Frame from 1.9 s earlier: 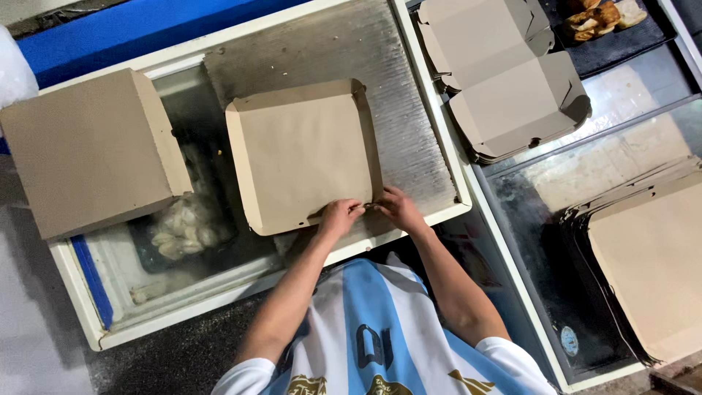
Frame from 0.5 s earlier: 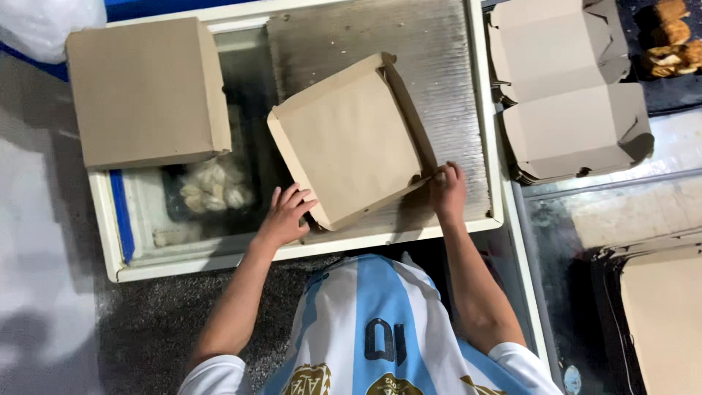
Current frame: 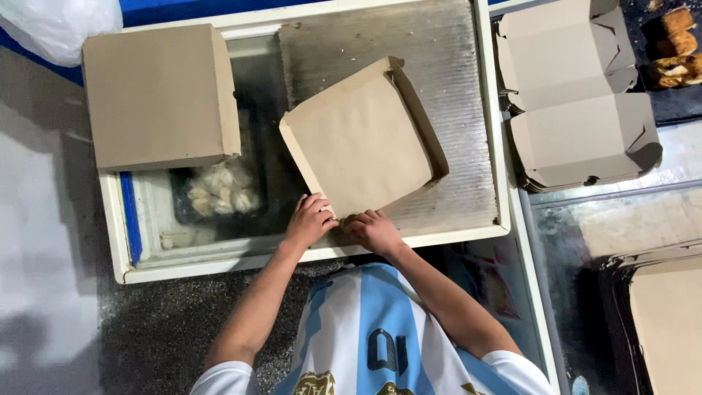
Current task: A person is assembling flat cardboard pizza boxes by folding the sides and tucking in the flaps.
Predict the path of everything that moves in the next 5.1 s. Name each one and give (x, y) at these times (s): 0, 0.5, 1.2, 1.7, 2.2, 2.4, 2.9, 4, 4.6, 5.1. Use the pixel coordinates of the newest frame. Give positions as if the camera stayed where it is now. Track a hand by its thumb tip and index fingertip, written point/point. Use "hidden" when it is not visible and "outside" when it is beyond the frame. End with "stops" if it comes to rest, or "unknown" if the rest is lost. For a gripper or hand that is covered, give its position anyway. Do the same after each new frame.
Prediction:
brown cardboard pizza box tray: (363, 143) (369, 135) (378, 125) (380, 122) (384, 117) (385, 117) (386, 115) (383, 115) (383, 117) (392, 126)
left hand: (338, 223)/(332, 217) (347, 219)/(343, 215) (344, 211)/(344, 204) (356, 198)/(350, 202) (369, 198)/(368, 201) (368, 197)/(370, 198) (364, 197)/(373, 191) (389, 198)/(384, 197) (390, 200)/(383, 201) (348, 189)/(351, 182)
right hand: (349, 237)/(352, 229) (361, 220)/(358, 217) (365, 208)/(363, 206) (367, 216)/(369, 210) (373, 212)/(375, 207) (371, 208)/(376, 202) (374, 210)/(380, 198) (404, 207)/(406, 202) (407, 207)/(408, 201) (424, 205)/(424, 200)

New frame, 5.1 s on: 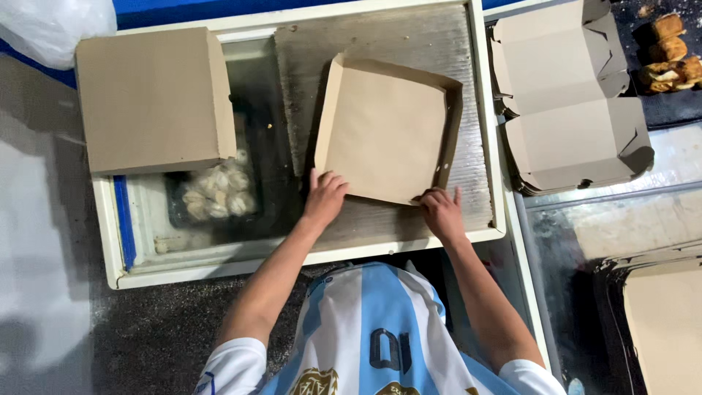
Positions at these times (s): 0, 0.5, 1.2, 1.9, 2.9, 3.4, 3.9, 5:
brown cardboard pizza box tray: (387, 131) (397, 139) (398, 135) (399, 136) (401, 135) (403, 140) (394, 136) (388, 133)
left hand: (344, 193)/(347, 186) (366, 221)/(363, 210) (362, 203)/(358, 201) (369, 203)/(374, 200) (331, 188)/(344, 173) (348, 189)/(343, 189) (367, 210)/(366, 210) (363, 204)/(362, 202)
right hand: (420, 209)/(420, 204) (389, 211)/(385, 207) (370, 221)/(372, 214) (375, 217)/(376, 212) (413, 222)/(409, 216) (412, 214)/(409, 201) (373, 223)/(373, 218) (380, 216)/(383, 220)

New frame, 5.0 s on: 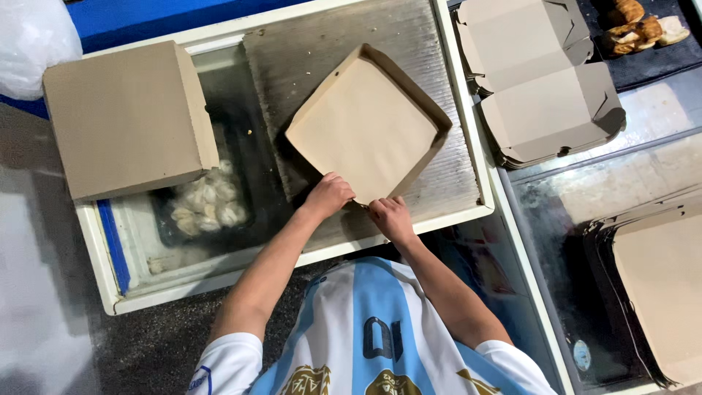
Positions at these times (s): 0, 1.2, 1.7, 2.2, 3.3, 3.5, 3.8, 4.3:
brown cardboard pizza box tray: (367, 126) (350, 130) (351, 129) (357, 134) (181, 128) (111, 123) (85, 120) (99, 106)
left hand: (353, 199)/(351, 197) (358, 206)/(358, 204) (361, 208)/(358, 205) (335, 182)/(336, 178) (165, 209)/(148, 209) (98, 195)/(89, 196) (79, 177)/(79, 174) (90, 155)/(99, 158)
right hand: (371, 209)/(374, 211) (379, 211)/(375, 205) (389, 208)/(394, 197) (403, 193)/(410, 187) (304, 161)/(303, 145) (239, 156)/(244, 138) (198, 157)/(210, 139) (213, 130)/(231, 135)

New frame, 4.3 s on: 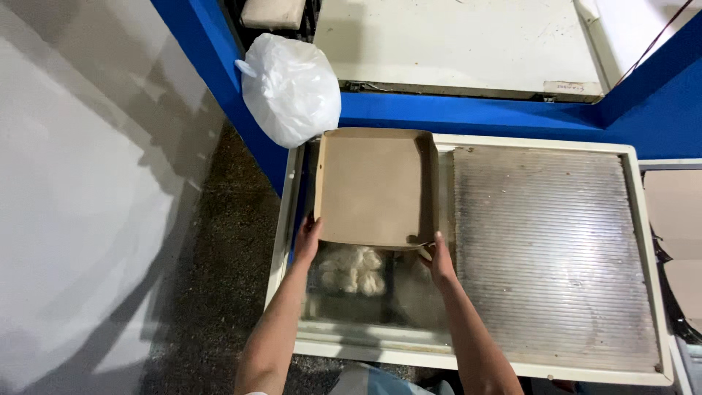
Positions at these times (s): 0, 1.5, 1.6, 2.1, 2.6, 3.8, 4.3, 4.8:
brown cardboard pizza box tray: (375, 189) (407, 203) stops
left hand: (323, 214)/(313, 213) outside outside outside outside outside outside outside
right hand: (437, 228)/(431, 231) outside outside outside outside outside outside outside

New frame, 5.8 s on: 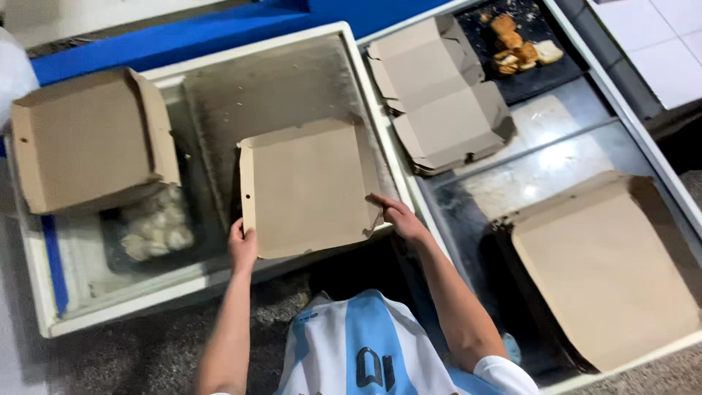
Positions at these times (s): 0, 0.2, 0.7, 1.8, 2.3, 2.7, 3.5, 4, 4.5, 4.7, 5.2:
brown cardboard pizza box tray: (309, 187) (286, 178) (258, 171) (253, 172) (247, 170) (246, 167) (259, 161) (300, 144) (308, 138) stops
left hand: (253, 229)/(244, 218) (239, 217)/(220, 204) (313, 239)/(307, 233) (298, 236)/(293, 244) (292, 233)/(289, 241) (297, 226)/(291, 237) (266, 234)/(261, 220) (271, 222)/(271, 220) (290, 211)/(286, 213) (293, 211)/(288, 213) (300, 210)/(293, 212)
right hand: (384, 205)/(369, 191) (355, 209)/(344, 196) (314, 215)/(313, 208) (307, 221)/(309, 217) (314, 221)/(309, 214) (312, 222)/(308, 215) (329, 193)/(330, 189) (344, 174)/(341, 159) (312, 211)/(312, 207) stops

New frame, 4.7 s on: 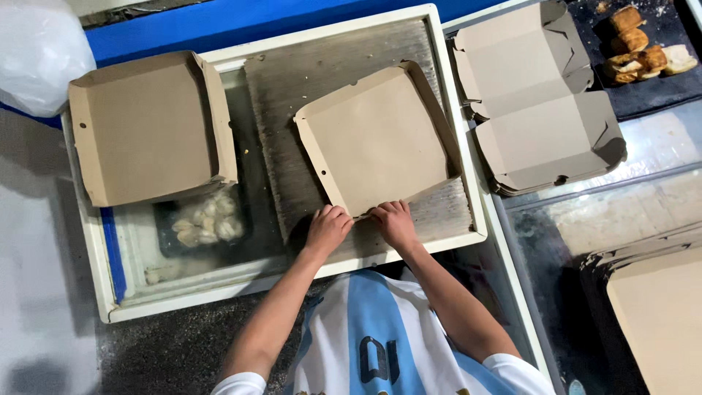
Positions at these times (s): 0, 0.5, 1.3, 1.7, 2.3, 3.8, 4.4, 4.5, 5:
brown cardboard pizza box tray: (377, 140) (379, 139) (387, 139) (385, 148) (357, 158) (372, 147) stops
left hand: (353, 221)/(348, 222) (360, 220)/(353, 222) (361, 221)/(353, 217) (337, 206)/(342, 199) (372, 220)/(366, 218) (331, 221)/(328, 224) (338, 218)/(334, 221) stops
right hand: (372, 218)/(372, 214) (372, 219)/(373, 214) (379, 216)/(377, 214) (386, 222)/(384, 222) (393, 206)/(390, 199) (356, 217)/(354, 214) stops

